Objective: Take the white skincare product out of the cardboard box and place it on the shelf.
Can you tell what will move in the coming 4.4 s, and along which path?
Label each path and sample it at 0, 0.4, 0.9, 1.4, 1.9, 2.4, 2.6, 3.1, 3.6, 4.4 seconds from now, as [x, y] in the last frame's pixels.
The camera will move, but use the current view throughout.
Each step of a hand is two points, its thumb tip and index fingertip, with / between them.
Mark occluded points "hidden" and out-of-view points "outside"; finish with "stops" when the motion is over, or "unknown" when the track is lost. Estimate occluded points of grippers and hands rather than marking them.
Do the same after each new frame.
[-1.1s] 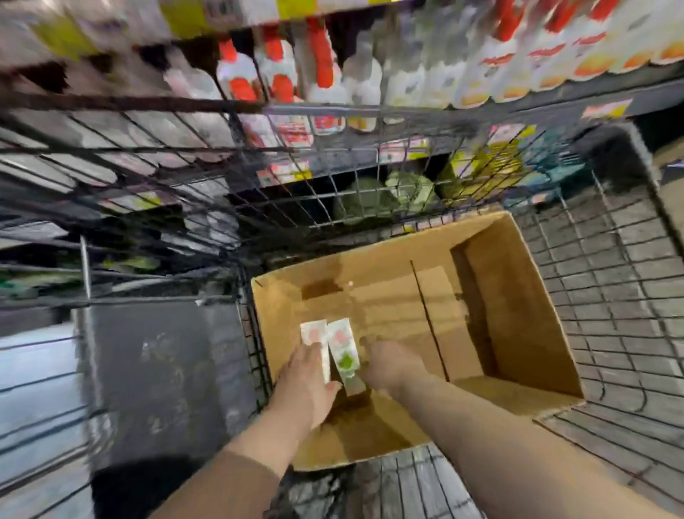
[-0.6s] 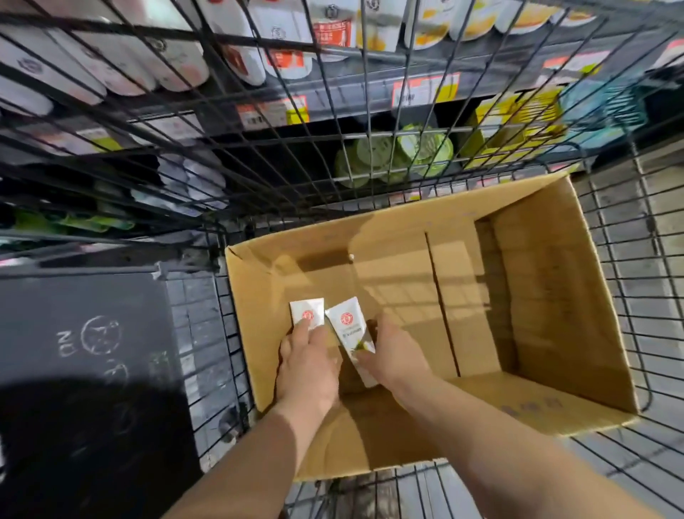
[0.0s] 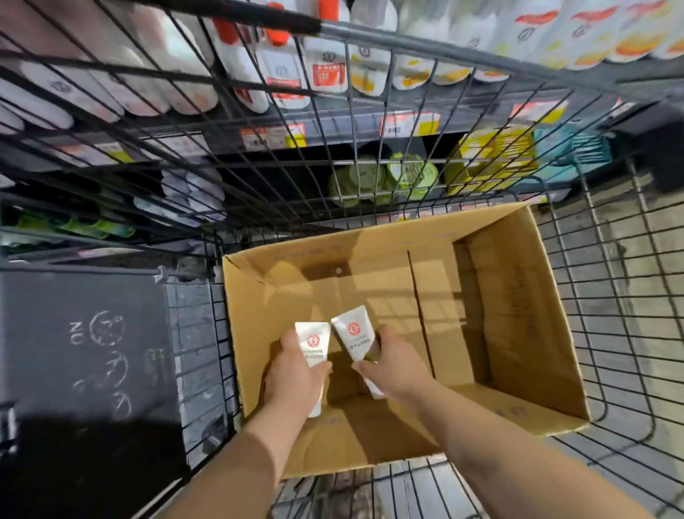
white skincare tube with red logo: [314, 356] [211, 289] hidden hidden hidden hidden hidden hidden hidden hidden
white skincare tube with red logo: [358, 346] [310, 267] hidden hidden hidden hidden hidden hidden hidden hidden
left hand: [325, 358]/[298, 337] [226, 295]/[181, 241] unknown
right hand: [354, 360]/[368, 339] [279, 285]/[301, 255] unknown

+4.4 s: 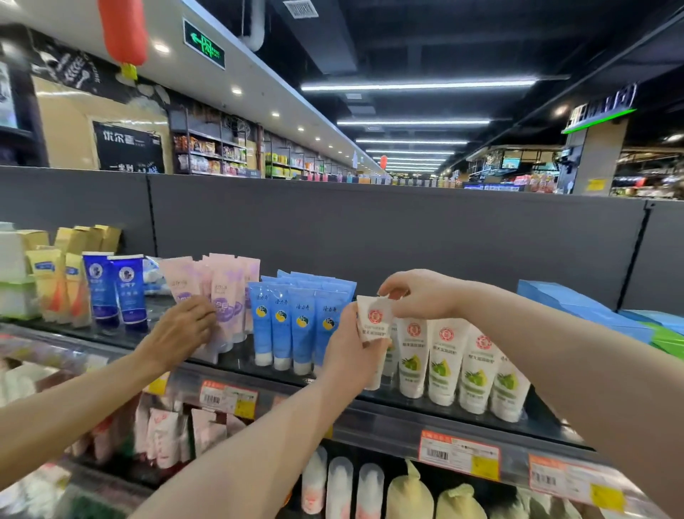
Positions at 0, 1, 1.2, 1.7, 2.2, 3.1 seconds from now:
left hand: [386, 332]/[375, 308] [374, 366]/[363, 347] [378, 361]/[372, 345] [379, 346]/[379, 335] [386, 347]/[386, 335] [387, 359]/[385, 340]
right hand: [388, 308]/[375, 294] [377, 321]/[373, 308] [374, 319]/[367, 309] [407, 325]/[403, 310] [409, 323]/[403, 312] [386, 318]/[386, 307]

